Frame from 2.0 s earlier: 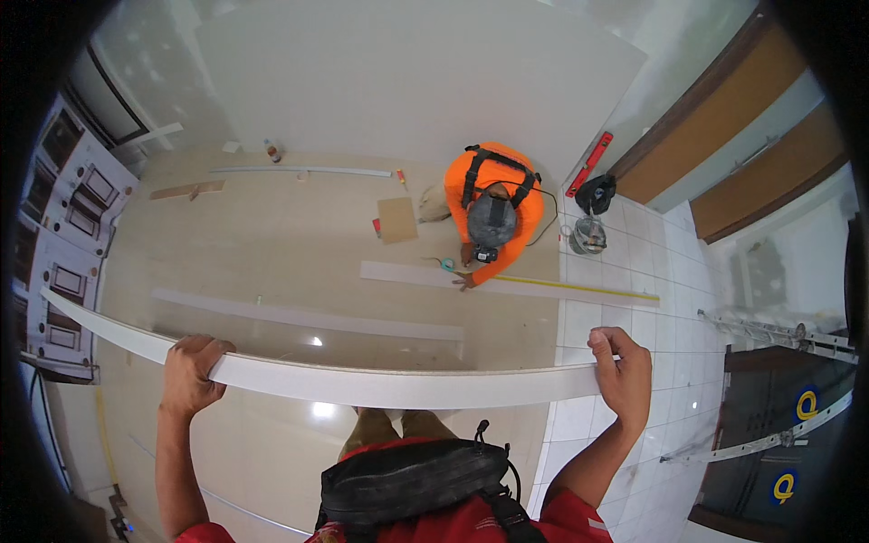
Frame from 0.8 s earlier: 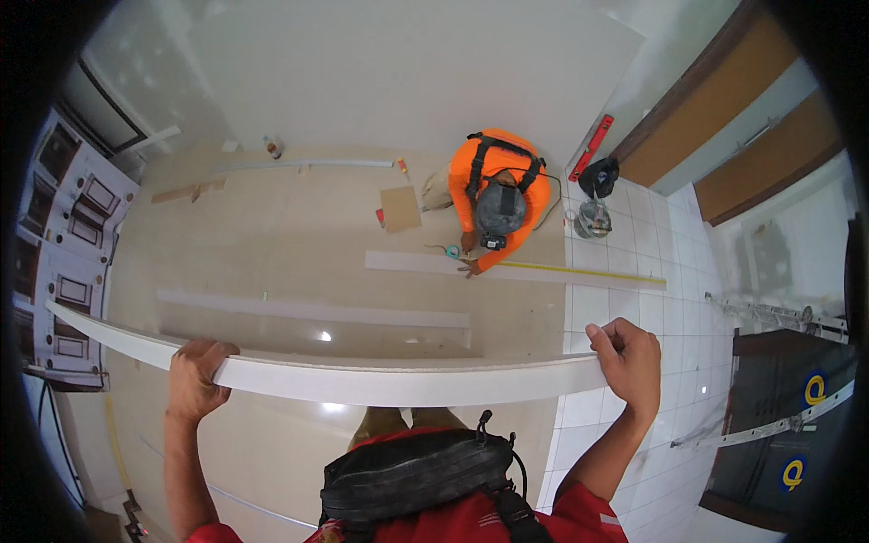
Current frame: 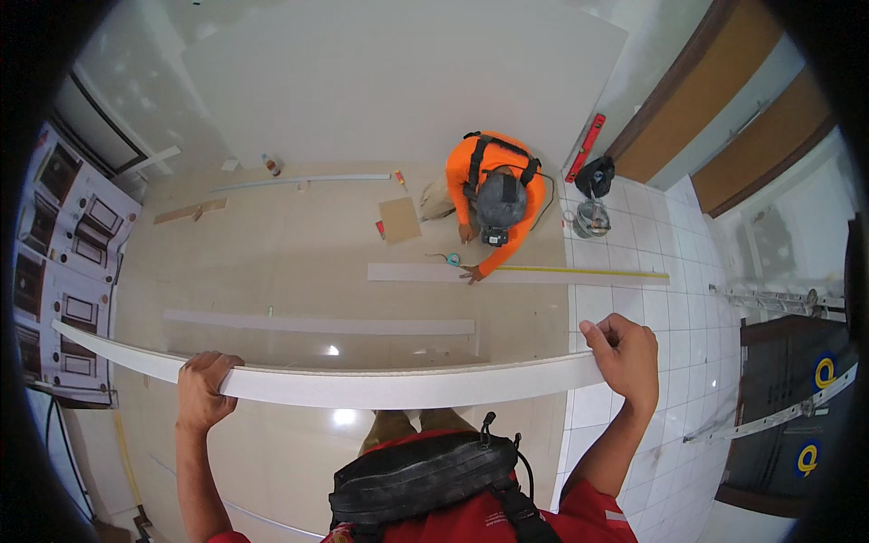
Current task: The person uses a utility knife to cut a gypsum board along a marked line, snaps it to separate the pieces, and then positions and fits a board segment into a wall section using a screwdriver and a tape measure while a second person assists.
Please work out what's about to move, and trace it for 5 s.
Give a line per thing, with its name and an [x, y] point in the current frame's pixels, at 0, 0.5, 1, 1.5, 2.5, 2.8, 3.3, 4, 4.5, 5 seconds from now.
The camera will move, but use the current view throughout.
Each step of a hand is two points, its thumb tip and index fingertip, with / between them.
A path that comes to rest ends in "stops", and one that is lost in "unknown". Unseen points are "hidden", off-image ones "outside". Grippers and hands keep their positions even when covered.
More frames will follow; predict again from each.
large gypsum board: [405, 387] [401, 386] [194, 410] [187, 392] [176, 383] [171, 381] [192, 389] [186, 397] [203, 401] [230, 397]
left hand: [232, 382]/[235, 368] [234, 383]/[236, 366] [271, 379]/[265, 355] [295, 370]/[284, 359] [219, 375]/[205, 358] [199, 379]/[185, 362] [165, 371]/[152, 360] [155, 381]/[144, 373] [182, 404]/[157, 376] [214, 406]/[219, 395]
right hand: [588, 327]/[602, 343] [590, 327]/[605, 343] [469, 401]/[472, 362] [453, 378]/[457, 354] [462, 374]/[464, 347] [469, 370]/[477, 361] [468, 387]/[468, 375] [448, 404]/[463, 388] [449, 410]/[467, 390] [418, 416]/[446, 405]

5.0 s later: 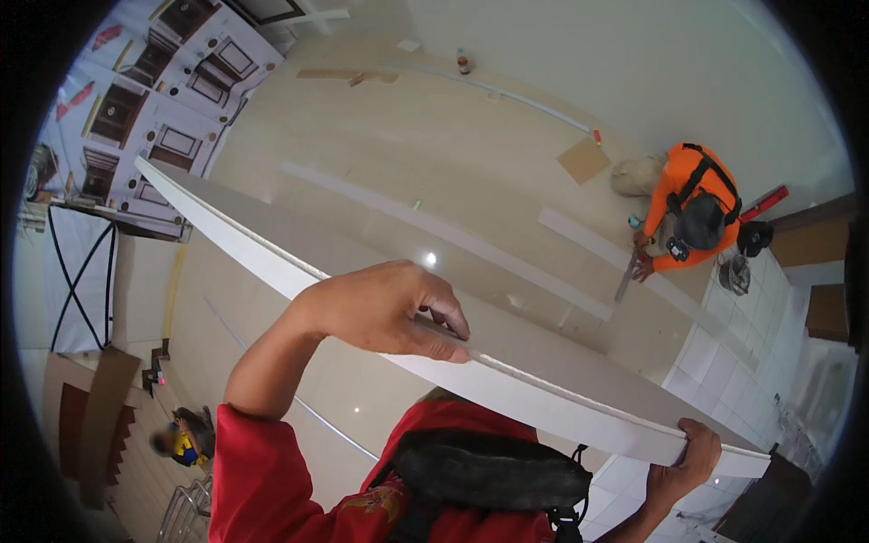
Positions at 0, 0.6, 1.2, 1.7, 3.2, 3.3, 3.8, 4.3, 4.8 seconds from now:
large gypsum board: [455, 339] [489, 351] [547, 357] [595, 376] [612, 388] [615, 388] [602, 372] [613, 371] [610, 364]
left hand: [458, 363]/[454, 339] [474, 358]/[476, 352] [529, 372]/[522, 366] [603, 408]/[585, 403] [549, 311]/[553, 299] [547, 310]/[552, 298] [546, 331]/[541, 312] [542, 337]/[547, 319] [546, 344]/[556, 327]
right hand: [657, 428]/[685, 428] [657, 431]/[682, 428] [659, 434]/[680, 429] [656, 438]/[676, 428] [611, 434]/[622, 435] [586, 439]/[596, 439] [556, 459]/[557, 458] [581, 456]/[577, 457] [608, 442]/[607, 441]

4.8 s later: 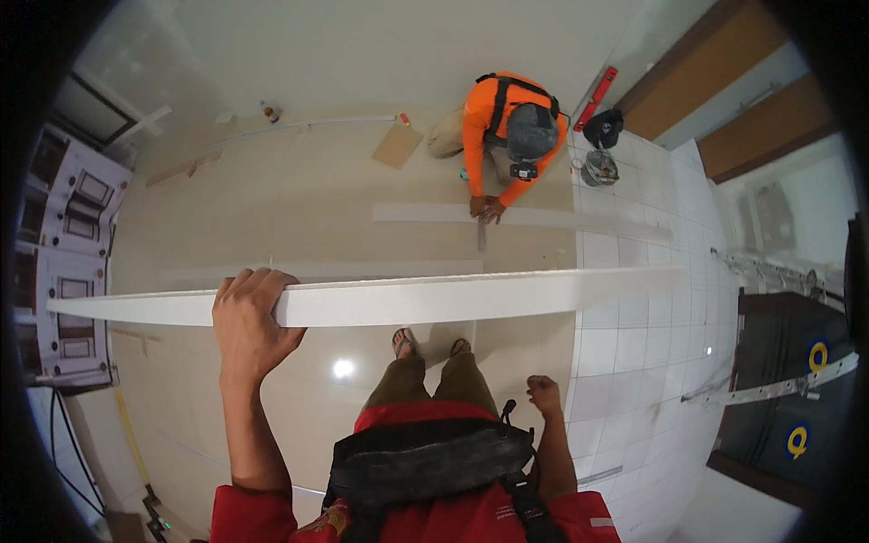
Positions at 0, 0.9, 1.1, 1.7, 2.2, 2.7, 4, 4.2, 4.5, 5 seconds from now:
large gypsum board: [373, 301] [437, 313] [440, 313] [440, 314] [441, 318] [444, 316] [421, 311] [422, 315] [445, 320] [428, 324]
yellow and black utility knife: hidden hidden hidden hidden hidden hidden [525, 185] [556, 203] [649, 275] [575, 459]
left hand: [293, 310]/[287, 291] [291, 323]/[266, 302] [289, 325]/[262, 306] [293, 334]/[254, 312] [296, 334]/[255, 314] [299, 332]/[259, 312] [294, 338]/[257, 320] [290, 336]/[254, 321] [278, 319]/[249, 307] [300, 302]/[277, 279]
right hand: [529, 379]/[529, 378] [566, 263]/[563, 269] [555, 264]/[552, 269] [540, 278]/[539, 282] [542, 270]/[542, 274] [551, 248]/[548, 252] [532, 188]/[506, 195] [563, 206]/[544, 213] [650, 285]/[645, 274] [562, 479]/[576, 454]

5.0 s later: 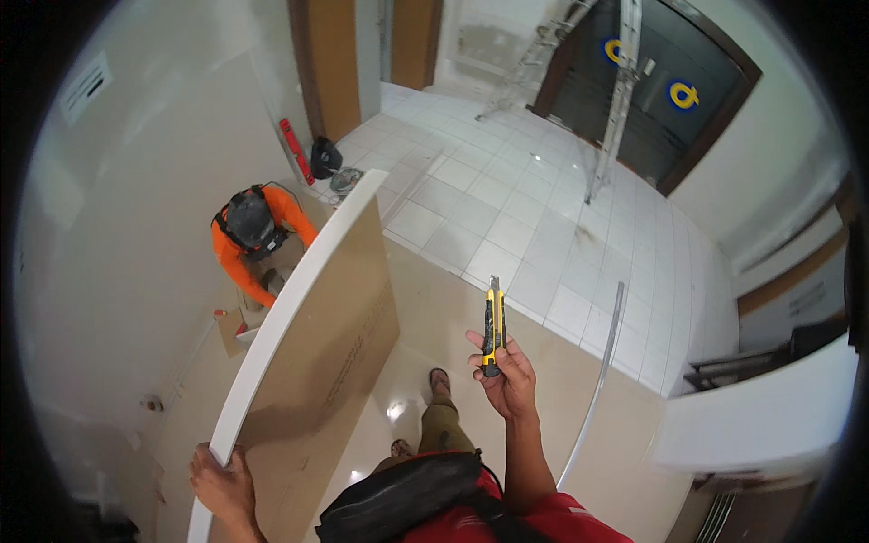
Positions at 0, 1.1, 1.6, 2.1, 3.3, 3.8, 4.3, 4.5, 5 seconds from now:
large gypsum board: [306, 387] [301, 445] [298, 448] [293, 454] [288, 398] [288, 389] stops
yellow and black utility knife: [493, 329] [540, 389] [521, 411] [446, 396] [366, 236] [364, 227] stops
left hand: [233, 453]/[210, 453] [222, 424]/[197, 425] [230, 427]/[204, 422] [240, 451]/[224, 427] [218, 485]/[197, 478] [222, 486]/[202, 473] [223, 484]/[203, 473] [225, 488]/[202, 473] [223, 492]/[199, 476]
right hand: [505, 349]/[493, 326] [553, 416]/[537, 397] [527, 430]/[520, 412] [449, 396]/[442, 389] [375, 237]/[374, 220] [374, 225]/[380, 204] stops

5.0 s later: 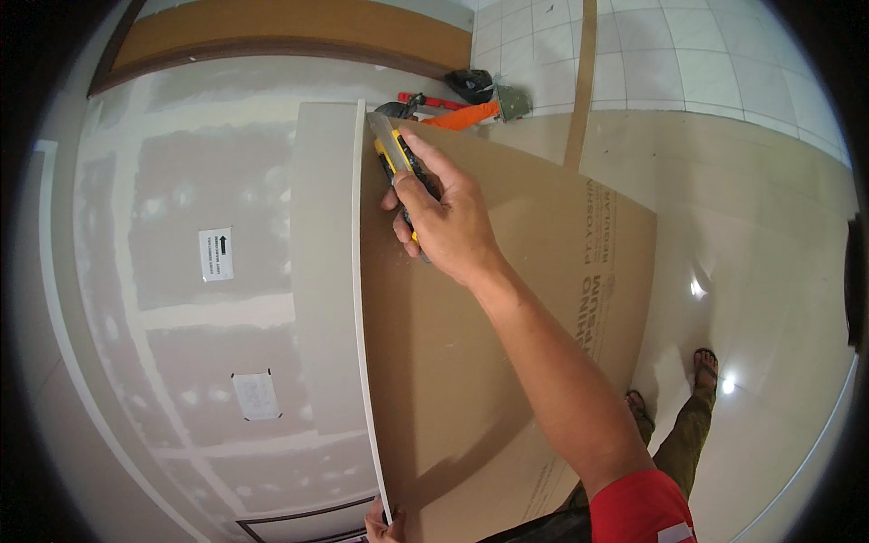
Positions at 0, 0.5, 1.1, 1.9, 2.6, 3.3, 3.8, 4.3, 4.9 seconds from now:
large gypsum board: [492, 380] [485, 381] [482, 386] [488, 394] [489, 382] [484, 388] [481, 395] [480, 400] [499, 377]
yellow and black utility knife: [403, 176] [401, 198] [404, 240] [409, 308] [417, 375] [422, 419] [423, 454] [439, 503] [404, 190]
left hand: [407, 507]/[396, 491] [402, 506]/[395, 496] [398, 507]/[395, 500] [396, 512]/[391, 500] [397, 510]/[394, 504] [397, 513]/[395, 510] [397, 511]/[395, 506] [397, 510]/[394, 501] [398, 505]/[395, 496]
right hand: [398, 177]/[400, 139] [402, 206]/[399, 162] [408, 259]/[401, 214] [416, 325]/[403, 280] [425, 390]/[406, 348] [430, 431]/[408, 395] [432, 467]/[412, 437] [450, 504]/[425, 493] [404, 177]/[407, 144]

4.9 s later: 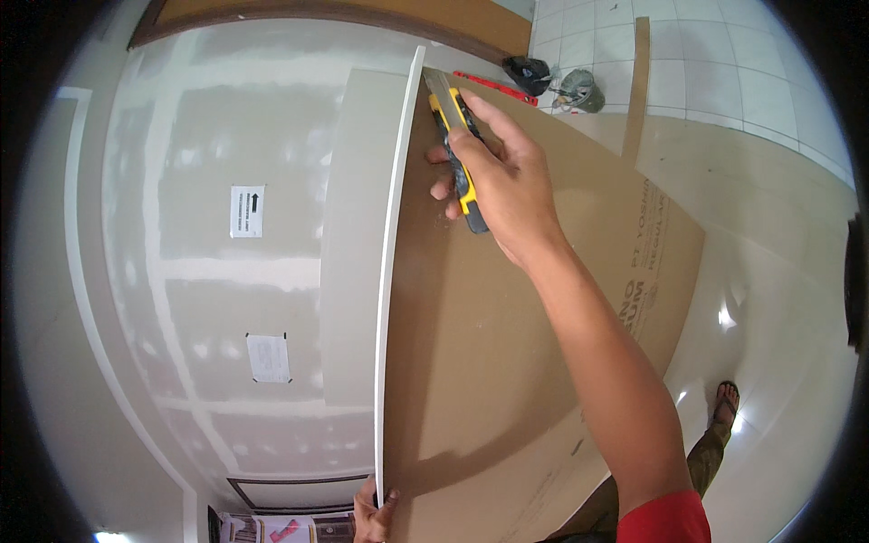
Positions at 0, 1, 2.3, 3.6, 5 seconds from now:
large gypsum board: [523, 373] [508, 375] [447, 480] [486, 427] [484, 443]
yellow and black utility knife: [456, 149] [443, 166] [430, 364] [416, 483] [411, 461]
left hand: [393, 494]/[391, 483] [398, 495]/[396, 481] outside outside outside
right hand: [458, 133]/[464, 102] [375, 210]/[422, 191] [394, 368]/[418, 335] [421, 491]/[421, 469] [411, 469]/[407, 444]

